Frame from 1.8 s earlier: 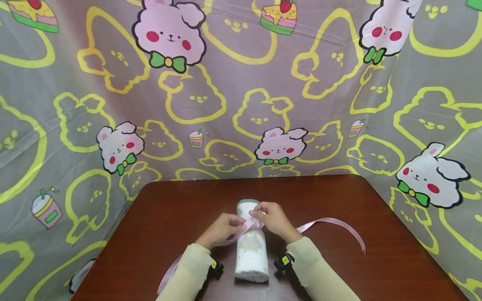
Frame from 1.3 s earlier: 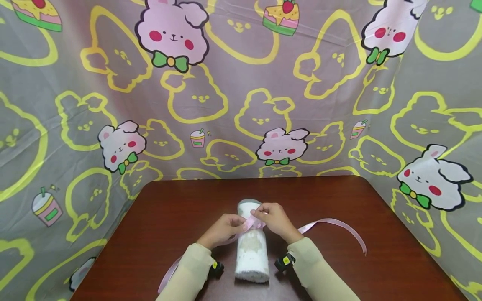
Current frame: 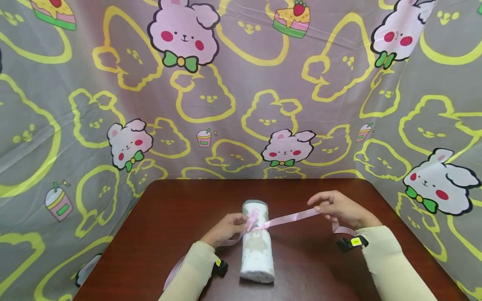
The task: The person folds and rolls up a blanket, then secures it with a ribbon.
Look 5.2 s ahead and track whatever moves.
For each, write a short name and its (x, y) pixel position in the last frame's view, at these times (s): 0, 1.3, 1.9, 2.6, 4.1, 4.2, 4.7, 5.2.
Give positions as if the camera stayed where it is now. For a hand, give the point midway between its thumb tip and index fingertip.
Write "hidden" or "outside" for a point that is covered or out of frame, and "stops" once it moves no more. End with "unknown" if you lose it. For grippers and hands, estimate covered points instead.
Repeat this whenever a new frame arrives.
right hand: (313, 208) (371, 152) (296, 126) (233, 147) (220, 189) (231, 191) (259, 212) (254, 215)

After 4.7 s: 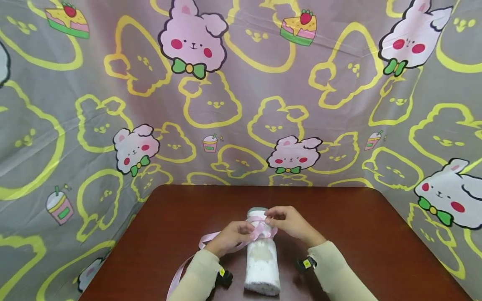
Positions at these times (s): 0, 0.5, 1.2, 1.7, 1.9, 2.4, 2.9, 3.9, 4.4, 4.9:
pink satin ribbon: (258, 230) (257, 230) (255, 232) (251, 234) (250, 235) (250, 235) (250, 235) (246, 235) (248, 235) (253, 233)
left hand: (255, 236) (256, 235) (254, 238) (244, 222) (244, 223) (245, 232) (240, 244) (173, 260) (189, 250) (244, 220)
right hand: (265, 219) (260, 222) (257, 228) (257, 229) (257, 229) (257, 231) (260, 231) stops

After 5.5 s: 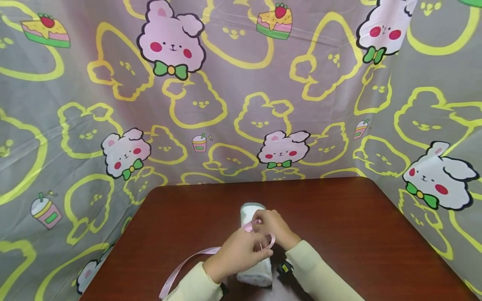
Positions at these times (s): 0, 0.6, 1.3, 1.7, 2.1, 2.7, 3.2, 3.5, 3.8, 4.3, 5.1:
left hand: (267, 253) (239, 291) (240, 297) (276, 294) (274, 269) (250, 226) (252, 228) (252, 227) (250, 227) stops
right hand: (254, 226) (254, 226) (253, 227) (253, 227) (254, 227) (251, 226) (253, 221) (253, 221) (257, 238) (261, 253) (297, 225)

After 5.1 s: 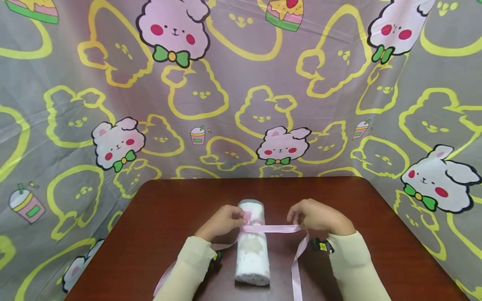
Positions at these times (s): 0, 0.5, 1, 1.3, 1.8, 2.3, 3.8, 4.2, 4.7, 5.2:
right hand: (297, 224) (264, 231) (268, 240) (270, 235) (262, 232) (280, 242) (254, 221) (255, 222) (256, 221) (255, 215)

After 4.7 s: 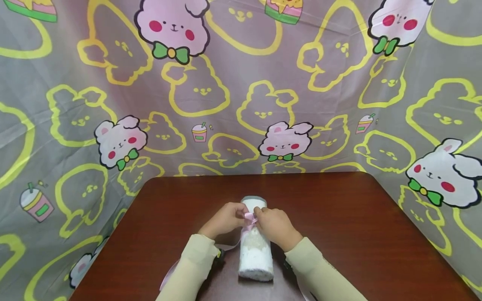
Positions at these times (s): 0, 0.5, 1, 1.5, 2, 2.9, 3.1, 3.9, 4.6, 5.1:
left hand: (249, 223) (248, 223) (249, 224) (249, 224) (248, 219) (240, 216) (239, 215) (235, 221) (233, 216) (231, 221)
right hand: (259, 218) (257, 212) (256, 209) (258, 212) (257, 211) (266, 207) (267, 207) (274, 211) (280, 217) (283, 218)

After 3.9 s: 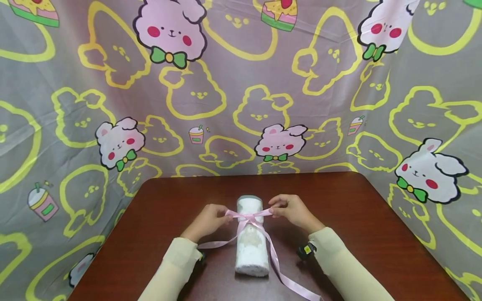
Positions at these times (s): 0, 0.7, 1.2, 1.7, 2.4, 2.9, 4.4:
left hand: (231, 220) (230, 214) (228, 219) (224, 234) (226, 221) (230, 209) (237, 213)
right hand: (269, 209) (275, 215) (279, 216) (278, 220) (275, 212) (268, 199) (265, 205)

